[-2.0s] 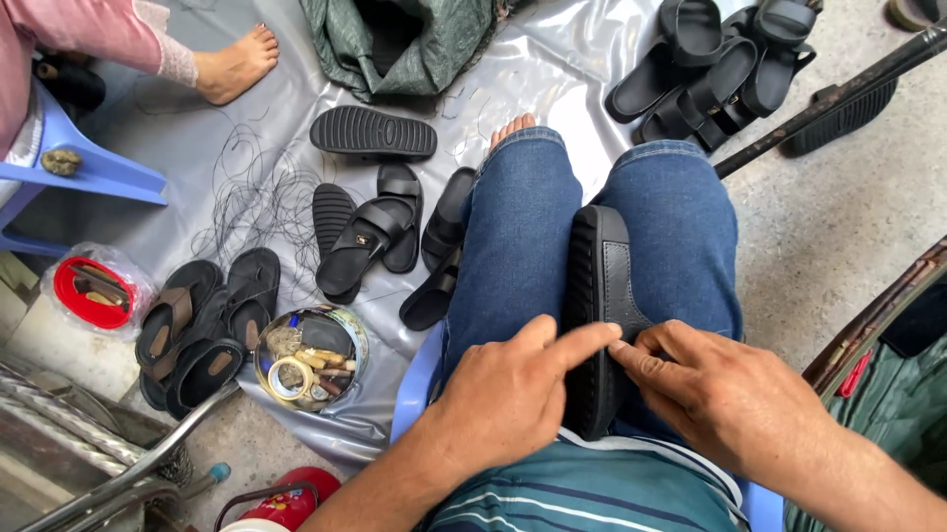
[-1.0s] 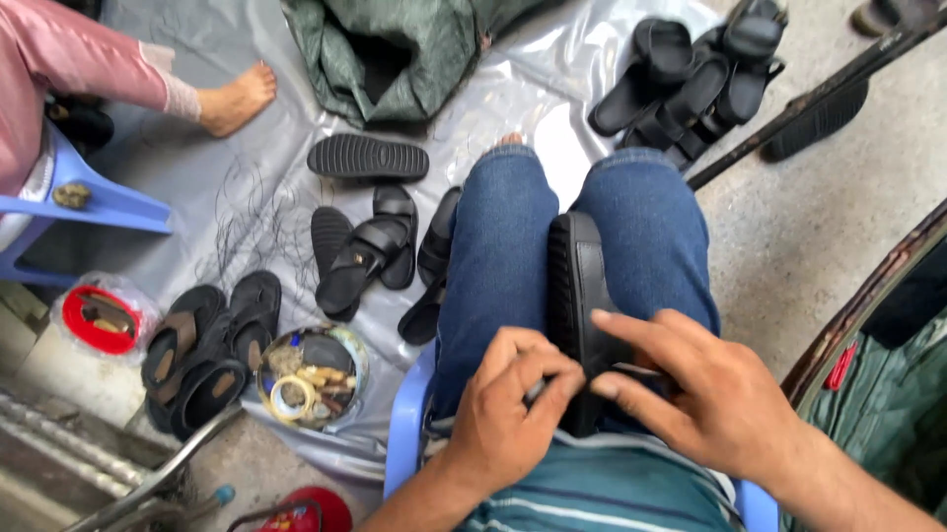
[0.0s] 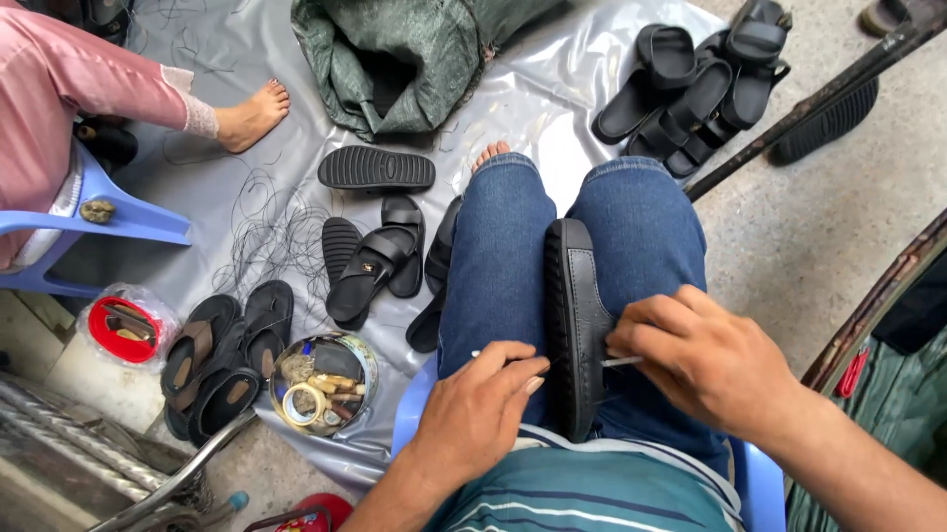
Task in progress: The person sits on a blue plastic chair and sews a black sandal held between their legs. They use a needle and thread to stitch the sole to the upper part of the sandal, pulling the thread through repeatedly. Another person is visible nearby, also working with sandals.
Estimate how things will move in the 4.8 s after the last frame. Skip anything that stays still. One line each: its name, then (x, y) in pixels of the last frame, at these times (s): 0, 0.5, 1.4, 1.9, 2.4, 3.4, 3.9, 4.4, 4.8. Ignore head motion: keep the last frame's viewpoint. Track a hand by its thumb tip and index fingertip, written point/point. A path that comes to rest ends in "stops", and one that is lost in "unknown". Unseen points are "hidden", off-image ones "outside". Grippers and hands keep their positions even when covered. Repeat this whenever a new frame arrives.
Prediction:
black slide sandal: (579, 328) (575, 326) (573, 324) (572, 324) (562, 318) (577, 322) stops
sewing awl needle: (623, 361) (613, 346) (587, 347) (577, 344) (567, 342) hidden hidden hidden (599, 373)
left hand: (529, 386)/(544, 364) (564, 388)/(564, 339) (580, 389)/(559, 353) (577, 386)/(572, 356) (577, 387)/(566, 356) (563, 374)/(588, 327) (566, 349)/(577, 329) (574, 345)/(580, 334) (565, 399)/(573, 395)
right hand: (628, 353)/(615, 345) (600, 342)/(595, 338) (641, 360)/(585, 339) (625, 368)/(594, 339) (599, 353)/(591, 340) (751, 347)/(680, 297) (619, 348)/(597, 316) (614, 358)/(670, 384) (600, 375)/(599, 352)

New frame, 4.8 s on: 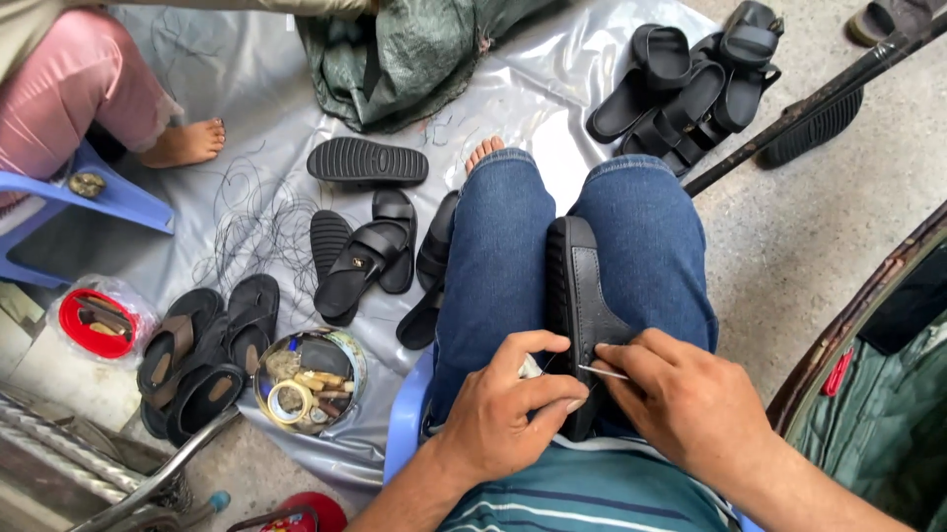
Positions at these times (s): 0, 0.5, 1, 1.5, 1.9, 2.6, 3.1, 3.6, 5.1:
sewing awl needle: (604, 372) (615, 364) (626, 354) (618, 338) (623, 347) (590, 334) (584, 333) (577, 332) (627, 326)
black sewing thread: (552, 362) (563, 390) (558, 352) hidden hidden hidden hidden hidden hidden
left hand: (571, 399)/(580, 396) (542, 397)/(560, 352) (534, 370)/(553, 368) (549, 397)/(549, 335) (527, 377)/(552, 325) (583, 380)/(562, 342) (577, 376)/(571, 347) (554, 370)/(559, 350) (573, 349)/(575, 349)
right hand: (604, 374)/(603, 351) (806, 268)/(806, 230) (624, 364)/(598, 320) (610, 341)/(598, 332) (611, 358)/(598, 343) (647, 352)/(592, 326) (622, 356)/(590, 329) (613, 350)/(596, 331) (616, 342)/(647, 363)

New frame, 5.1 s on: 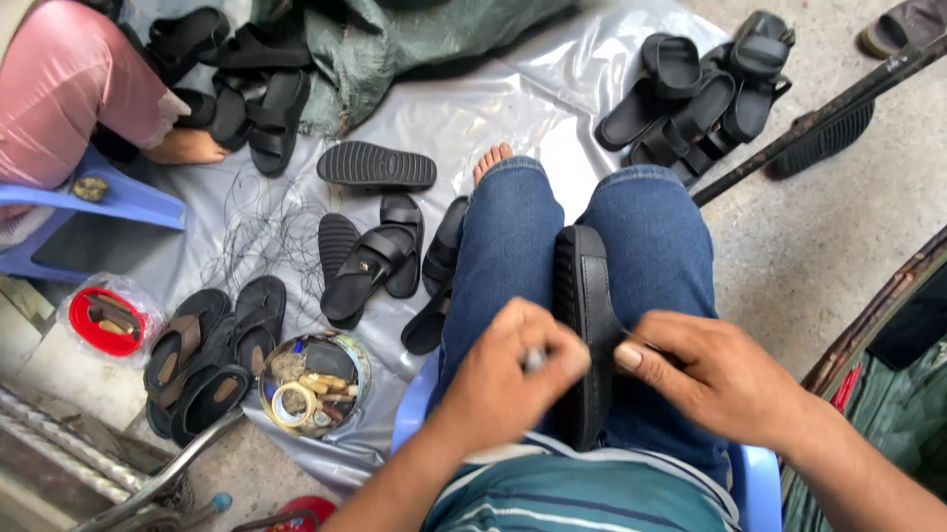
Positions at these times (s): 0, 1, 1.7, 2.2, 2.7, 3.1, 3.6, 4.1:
sewing awl needle: (633, 338) hidden (648, 316) (639, 330) (619, 331) (605, 332) (589, 333) (578, 333)
left hand: (579, 360)/(580, 359) (555, 413)/(583, 393) (586, 410)/(569, 331) (402, 301)/(401, 301) (591, 382)/(572, 344) (590, 378)/(577, 345) (589, 378)/(581, 348) (525, 388)/(531, 383)
right hand: (622, 354)/(653, 376) (803, 237)/(809, 209) (620, 326)/(598, 308) (691, 361)/(633, 326) (650, 354)/(595, 329) (637, 372)/(603, 331) (617, 345)/(599, 333) (624, 357)/(597, 331)

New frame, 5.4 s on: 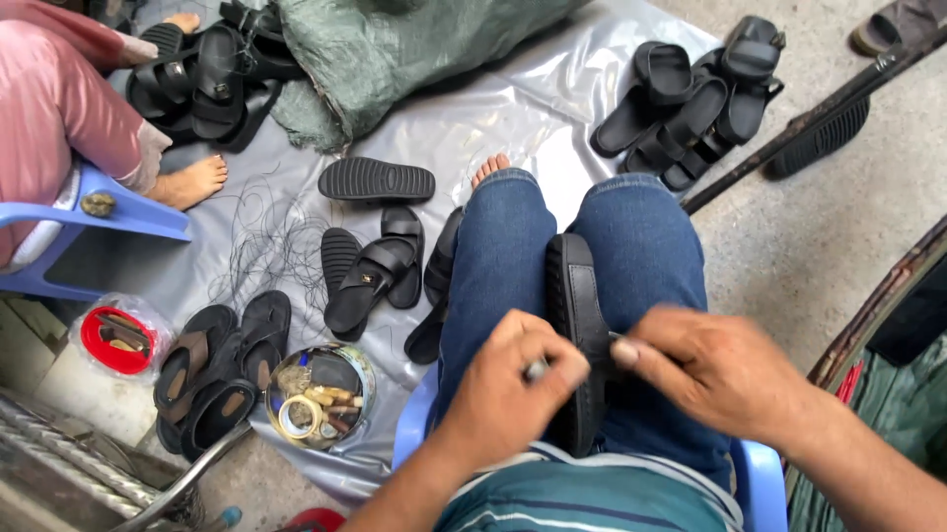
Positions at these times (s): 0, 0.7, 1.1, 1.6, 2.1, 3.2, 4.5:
sewing awl needle: (621, 337) (642, 333) (628, 320) (634, 333) (660, 345) hidden (566, 334)
black sewing thread: hidden (550, 349) (521, 335) (539, 364) (552, 385) hidden hidden
left hand: (578, 365)/(579, 368) (534, 375)/(537, 318) (385, 365)/(431, 336) (540, 400)/(532, 329) (566, 403)/(550, 318) (580, 372)/(563, 338) (551, 362)/(558, 357)
right hand: (621, 356)/(649, 368) (648, 359)/(629, 304) (607, 329)/(604, 318) (613, 333)/(607, 323) (631, 349)/(619, 338) (647, 357)/(591, 329) (617, 356)/(588, 328)

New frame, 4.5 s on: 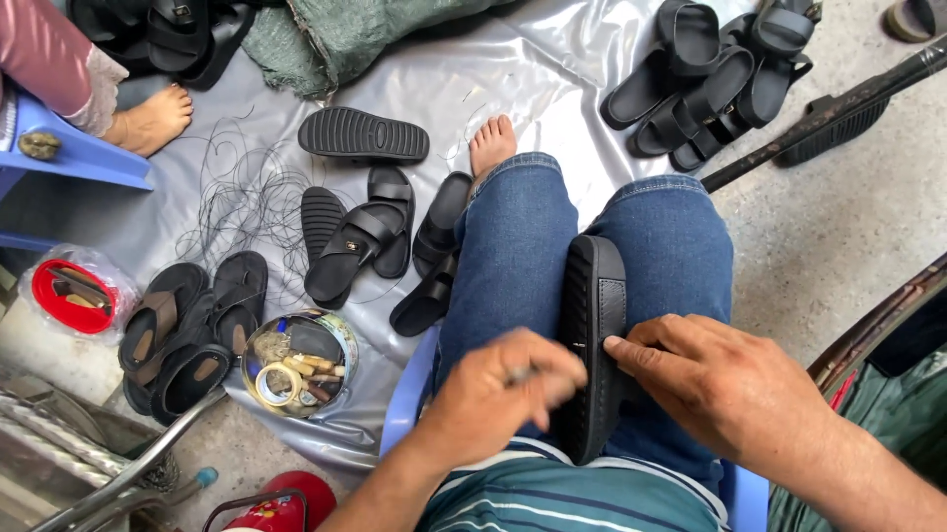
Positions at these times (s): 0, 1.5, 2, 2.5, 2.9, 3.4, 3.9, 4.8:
black slide sandal: (595, 347) (616, 350) (615, 343) (601, 346) stops
sewing awl needle: (583, 346) hidden (625, 385) (681, 322) (643, 349) (658, 363) (606, 336) (606, 336)
left hand: (568, 383)/(578, 379) (614, 361)/(606, 377) (604, 425)/(601, 418) (540, 377)/(548, 323) (514, 468)/(553, 461) (537, 371)/(566, 336) (592, 390)/(576, 342) (596, 386)/(586, 347)
right hand: (637, 375)/(609, 342) (645, 392)/(618, 339) (647, 386)/(639, 373) (706, 302)/(687, 283) (625, 342)/(622, 333) (639, 370)/(633, 350) (668, 364)/(612, 330) (664, 367)/(614, 327)

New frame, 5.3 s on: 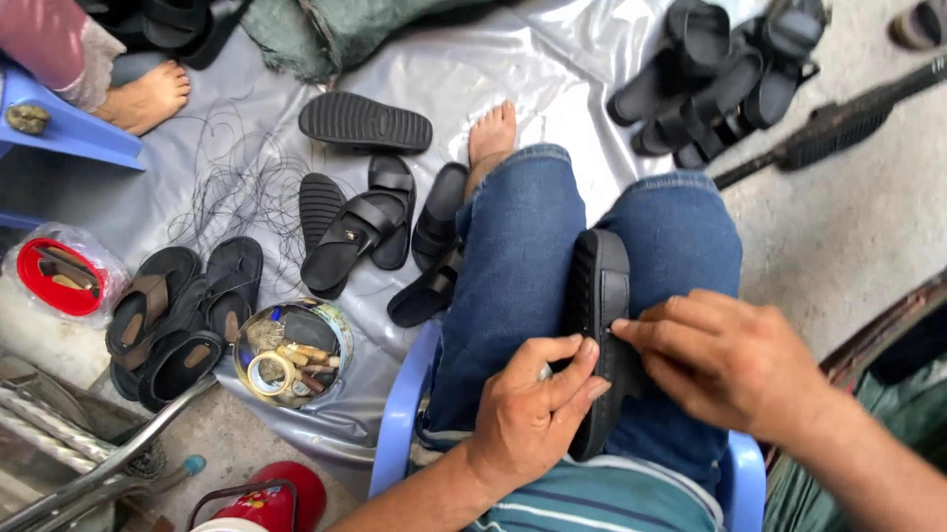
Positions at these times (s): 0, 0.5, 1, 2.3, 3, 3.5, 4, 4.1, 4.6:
sewing awl needle: (613, 330) (593, 326) hidden hidden (666, 334) (643, 291) (615, 319) stops
black sewing thread: hidden (552, 349) hidden (577, 334) hidden hidden hidden hidden hidden
left hand: (601, 381)/(597, 343) (504, 369)/(510, 371) (563, 360)/(624, 304) (598, 388)/(603, 383) (589, 403)/(589, 327) (440, 300)/(461, 286) (611, 364)/(592, 326) stops
right hand: (641, 345)/(618, 327) (647, 353)/(617, 317) (651, 358)/(616, 317) (742, 338)/(723, 344) (651, 334)/(632, 315) (679, 367)/(645, 297) (675, 349)/(620, 313) (674, 349)/(618, 313) (664, 350)/(621, 311)

